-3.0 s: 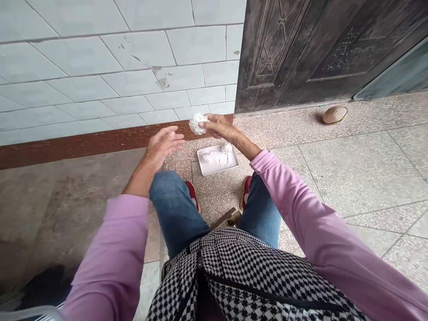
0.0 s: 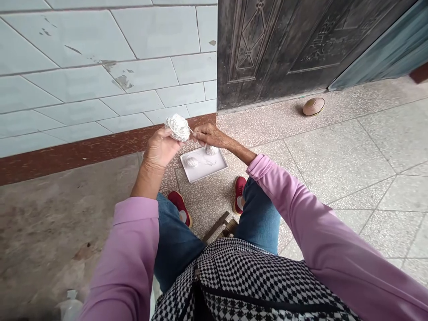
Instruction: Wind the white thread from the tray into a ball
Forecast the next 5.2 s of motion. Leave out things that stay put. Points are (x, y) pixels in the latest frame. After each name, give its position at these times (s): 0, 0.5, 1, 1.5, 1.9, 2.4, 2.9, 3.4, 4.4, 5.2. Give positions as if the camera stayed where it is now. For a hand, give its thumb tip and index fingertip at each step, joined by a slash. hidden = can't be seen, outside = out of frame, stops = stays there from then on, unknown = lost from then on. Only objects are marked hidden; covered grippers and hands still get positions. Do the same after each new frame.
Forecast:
large white thread ball: (177, 128) (117, 120) (98, 127) (73, 141) (156, 128) (170, 126) (183, 141) (176, 128) (178, 129) (194, 143)
left hand: (174, 128)/(174, 123) (110, 121)/(107, 123) (95, 125)/(89, 130) (73, 135)/(68, 143) (151, 125)/(141, 130) (170, 122)/(160, 125) (187, 141)/(183, 135) (170, 127)/(173, 125) (177, 129)/(176, 126) (191, 136)/(192, 137)
right hand: (187, 134)/(195, 142) (200, 140)/(203, 138) (216, 129)/(224, 131) unknown

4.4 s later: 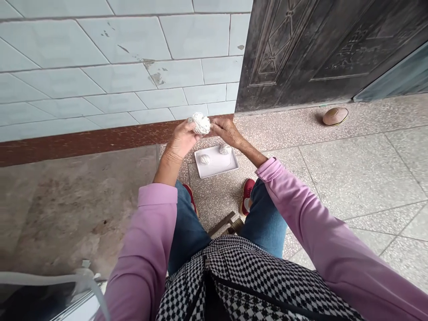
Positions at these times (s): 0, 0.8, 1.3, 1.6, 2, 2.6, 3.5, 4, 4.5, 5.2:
large white thread ball: (200, 124) (212, 138) (201, 121) (202, 120) (202, 125) (218, 126) (216, 131) (214, 125) (204, 126) (206, 120)
left hand: (199, 123)/(198, 121) (211, 131)/(211, 133) (200, 119)/(197, 115) (200, 118)/(195, 114) (208, 125)/(202, 121) (215, 119)/(214, 120) (218, 124)/(216, 125) (212, 118)/(213, 121) (211, 130)/(204, 124) (205, 115)/(204, 116)

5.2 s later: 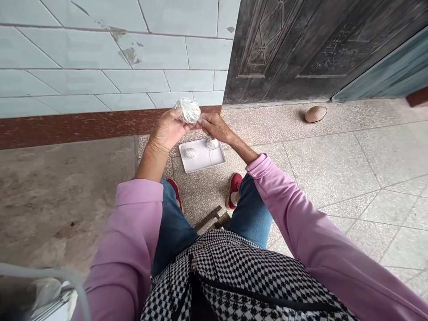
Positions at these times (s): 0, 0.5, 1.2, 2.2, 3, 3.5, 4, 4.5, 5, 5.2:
large white thread ball: (189, 111) (190, 118) (184, 107) (189, 109) (203, 127) (186, 116) (198, 121) (185, 120) (197, 119) (187, 110)
left hand: (187, 106)/(187, 107) (202, 124)/(191, 114) (188, 112)/(178, 107) (192, 110)/(179, 108) (200, 123)/(196, 118) (193, 118)/(182, 109) (196, 121)/(196, 116) (193, 124)/(182, 114) (194, 120)/(191, 112) (185, 114)/(177, 107)
right hand: (191, 115)/(200, 127) (192, 118)/(201, 129) (193, 121)/(199, 131) (195, 120)/(202, 129) (194, 104)/(208, 118) (190, 127)/(197, 135) (192, 104)/(205, 119) (184, 125)/(195, 135) (191, 100)/(209, 117) (195, 113)/(204, 124)

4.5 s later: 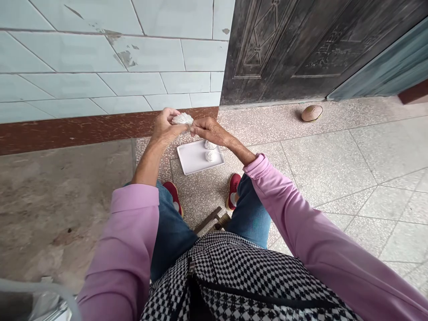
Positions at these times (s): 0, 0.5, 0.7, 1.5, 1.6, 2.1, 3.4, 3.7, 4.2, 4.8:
large white thread ball: (182, 121) (194, 121) (184, 112) (201, 128) (199, 125) (190, 112) (184, 112) (184, 114) (206, 134) (204, 126)
left hand: (190, 126)/(179, 116) (190, 122)/(188, 113) (182, 115)/(174, 109) (200, 138)/(198, 119) (200, 135)/(195, 115) (195, 111)/(189, 108) (188, 110)/(183, 110) (194, 115)/(181, 110) (210, 130)/(206, 133) (205, 127)/(204, 122)
right hand: (181, 126)/(193, 136) (188, 101)/(206, 118) (192, 114)/(201, 125) (190, 98)/(207, 117) (189, 96)/(207, 115) (196, 113)/(194, 118) (202, 115)/(200, 119) (192, 132)/(197, 140) (200, 107)/(215, 120) (192, 108)/(212, 122)

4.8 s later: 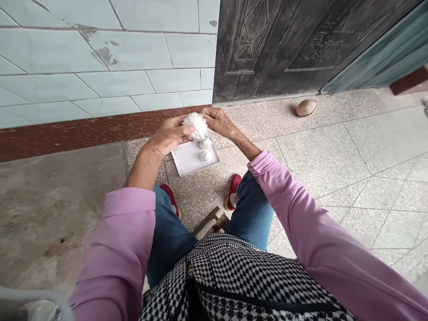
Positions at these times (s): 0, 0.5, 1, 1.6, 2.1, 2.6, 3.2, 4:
large white thread ball: (195, 127) (180, 118) (190, 126) (178, 119) (190, 129) (171, 113) (198, 134) (176, 115)
left hand: (197, 128)/(196, 122) (187, 119)/(180, 117) (189, 123)/(188, 121) (188, 120)/(179, 119) (189, 123)/(187, 129) (170, 107)/(165, 109) (200, 127)/(196, 131) (177, 113)/(174, 110)
right hand: (182, 108)/(204, 122) (171, 117)/(191, 128) (174, 102)/(197, 118) (172, 116)/(188, 130) (176, 101)/(198, 116) (180, 131)/(189, 138) (182, 99)/(198, 118) (173, 117)/(191, 126)

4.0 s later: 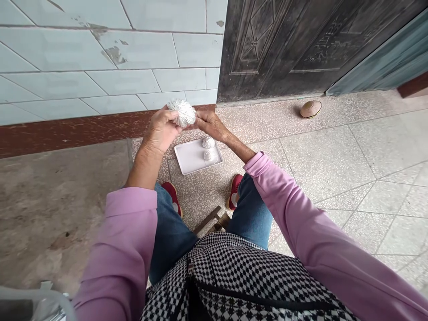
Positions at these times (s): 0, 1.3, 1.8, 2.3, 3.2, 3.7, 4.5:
large white thread ball: (181, 113) (179, 111) (197, 133) (185, 116) (199, 128) (179, 114) (201, 129)
left hand: (182, 111)/(180, 108) (182, 112)/(173, 107) (199, 138)/(200, 123) (183, 116)/(180, 109) (198, 134)/(193, 119) (185, 116)/(174, 108) (203, 132)/(202, 118)
right hand: (178, 115)/(196, 125) (188, 123)/(195, 130) (185, 102)/(205, 119) (188, 115)/(199, 122) (189, 102)/(203, 117) (182, 127)/(192, 137) (184, 103)/(207, 116)

